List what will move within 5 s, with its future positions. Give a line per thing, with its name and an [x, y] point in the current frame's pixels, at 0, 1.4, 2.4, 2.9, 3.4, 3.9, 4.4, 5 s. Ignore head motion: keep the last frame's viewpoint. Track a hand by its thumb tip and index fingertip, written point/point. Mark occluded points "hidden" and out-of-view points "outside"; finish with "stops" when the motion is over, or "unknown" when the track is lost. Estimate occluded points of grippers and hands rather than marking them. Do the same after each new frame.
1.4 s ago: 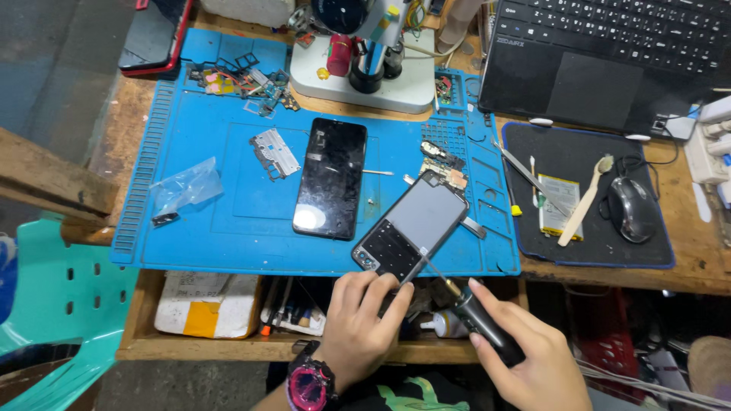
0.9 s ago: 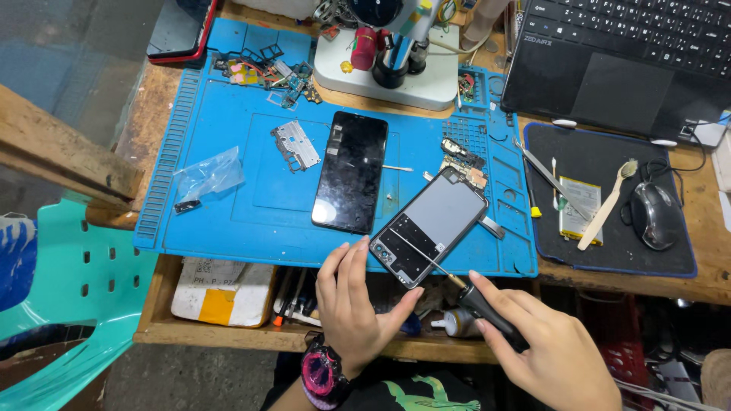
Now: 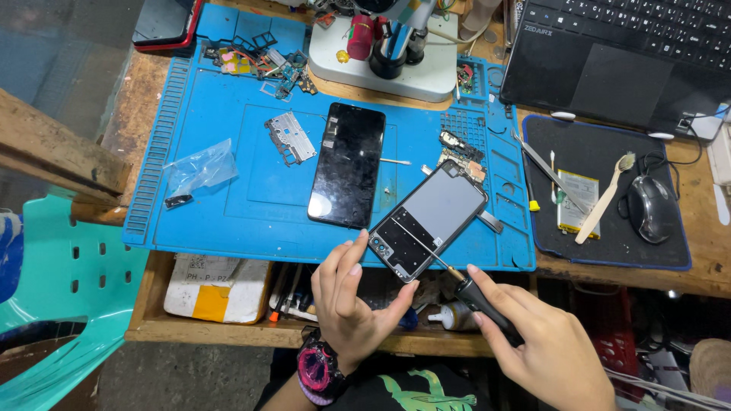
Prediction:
phone back housing with grey and black interior: [428, 220] [451, 251] stops
black electric glue remover tool with metal rod: [474, 296] [485, 288] [504, 297] [508, 292] [506, 293] [502, 292] [536, 308] [555, 329]
left hand: [412, 281]/[360, 264] [426, 261]/[445, 226] [502, 157]/[497, 145] [517, 151]/[506, 140] [513, 145]/[503, 135] [519, 143]/[508, 132] [472, 260]/[484, 237] [456, 286]/[473, 268]
right hand: [475, 320]/[469, 258] [483, 316]/[478, 261] [503, 318]/[507, 265] [506, 314]/[512, 267] [504, 313]/[511, 264] [501, 314]/[507, 265] [533, 330]/[543, 280] [565, 357]/[555, 302]

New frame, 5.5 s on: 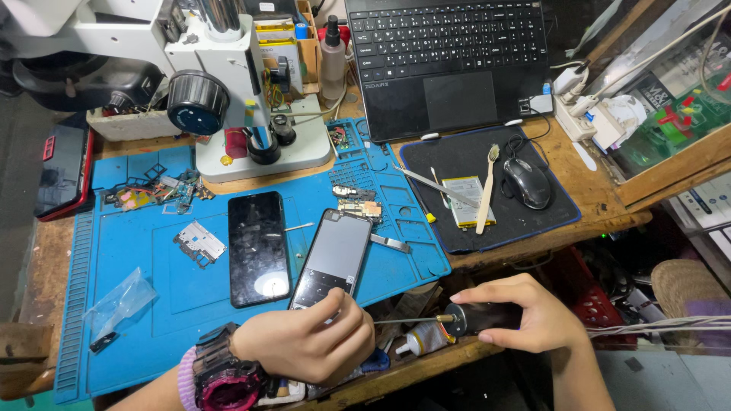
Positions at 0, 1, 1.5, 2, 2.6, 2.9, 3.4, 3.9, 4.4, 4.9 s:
black electric glue remover tool with metal rod: [466, 319] [464, 316] [461, 302] [476, 282] [462, 283] [438, 289] [377, 311] [378, 310] [376, 313] [371, 312]
left hand: [348, 335]/[353, 312] [352, 331]/[350, 311] [335, 285]/[329, 278] [247, 214]/[239, 209] [223, 206]/[215, 206] [232, 225]/[245, 184] [289, 336]/[284, 252] [295, 328]/[286, 253] stops
right hand: [487, 340]/[460, 298] [484, 338]/[457, 295] [482, 323]/[460, 282] [489, 303]/[484, 262] [470, 304]/[465, 262] [450, 309]/[441, 267] [391, 333]/[364, 286] [391, 335]/[366, 287] [390, 337]/[362, 291] [385, 335]/[352, 289]

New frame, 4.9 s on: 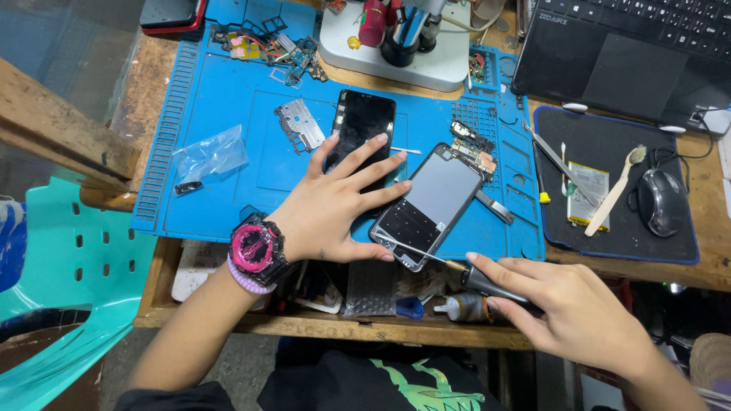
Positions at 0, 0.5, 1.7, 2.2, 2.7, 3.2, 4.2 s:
phone back housing with grey and black interior: [427, 207] [426, 207] [439, 201] [454, 191] [488, 247] [473, 244] [458, 205]
black electric glue remover tool with metal rod: [480, 280] [483, 276] [564, 246] [594, 234] [593, 233] [600, 237] [614, 264]
left hand: [394, 260]/[407, 184] [393, 259]/[408, 185] [439, 275]/[402, 183] [404, 251]/[404, 218] [420, 274]/[393, 222] [417, 286]/[426, 202] [380, 233]/[417, 285]
right hand: [486, 308]/[465, 249] [497, 305]/[469, 249] [569, 274]/[571, 221] [589, 256]/[612, 210] [573, 248]/[593, 204] [557, 261]/[594, 211] [581, 270]/[612, 237]

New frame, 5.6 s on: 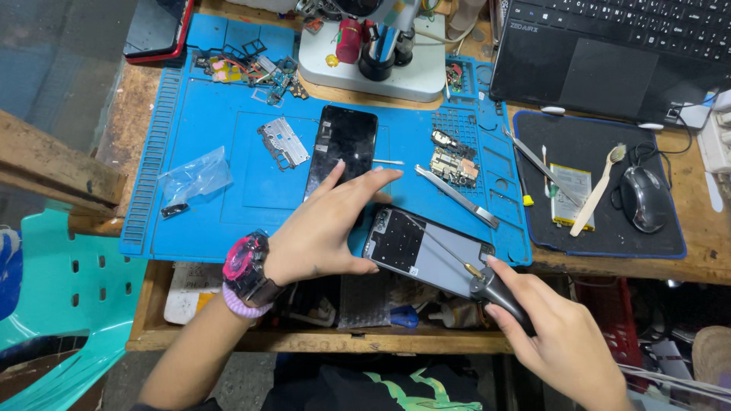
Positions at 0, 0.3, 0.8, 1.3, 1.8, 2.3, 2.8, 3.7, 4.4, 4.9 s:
black electric glue remover tool with metal rod: [489, 287] [485, 273] [478, 261] [477, 257] [477, 256] [474, 259] [473, 263] [473, 266] stops
left hand: [375, 269]/[397, 172] [380, 268]/[388, 162] [379, 271]/[382, 159] [381, 269]/[377, 152] stops
right hand: [491, 311]/[493, 258] [486, 299]/[483, 241] [478, 285]/[474, 231] [475, 280]/[469, 225] [477, 278]/[466, 222] [471, 283]/[462, 226] [470, 288]/[460, 234] [472, 290]/[461, 234] stops

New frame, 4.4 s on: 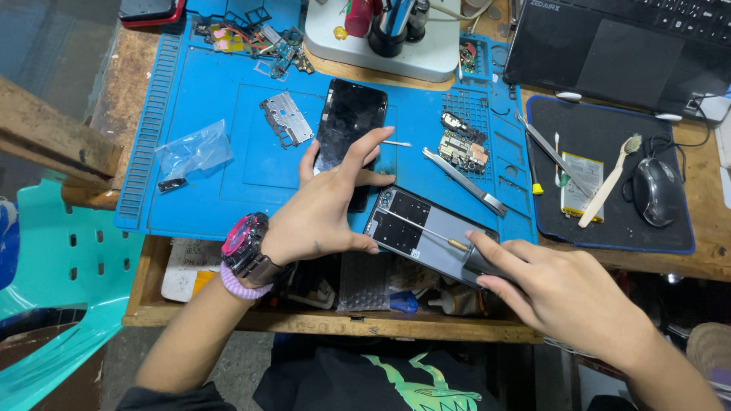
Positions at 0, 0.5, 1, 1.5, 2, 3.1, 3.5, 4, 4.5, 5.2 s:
black electric glue remover tool with metal rod: [479, 260] [479, 259] [475, 261] [475, 267] [474, 270] [479, 272] [483, 257] [480, 257] [476, 275] [473, 277]
right hand: [478, 286]/[467, 226] [478, 286]/[467, 227] [477, 289]/[465, 229] [479, 294]/[463, 238] [478, 295]/[462, 241] [483, 293]/[466, 240] [494, 289]/[473, 225] [492, 286]/[468, 222] [491, 302]/[460, 240] [495, 308]/[461, 248]

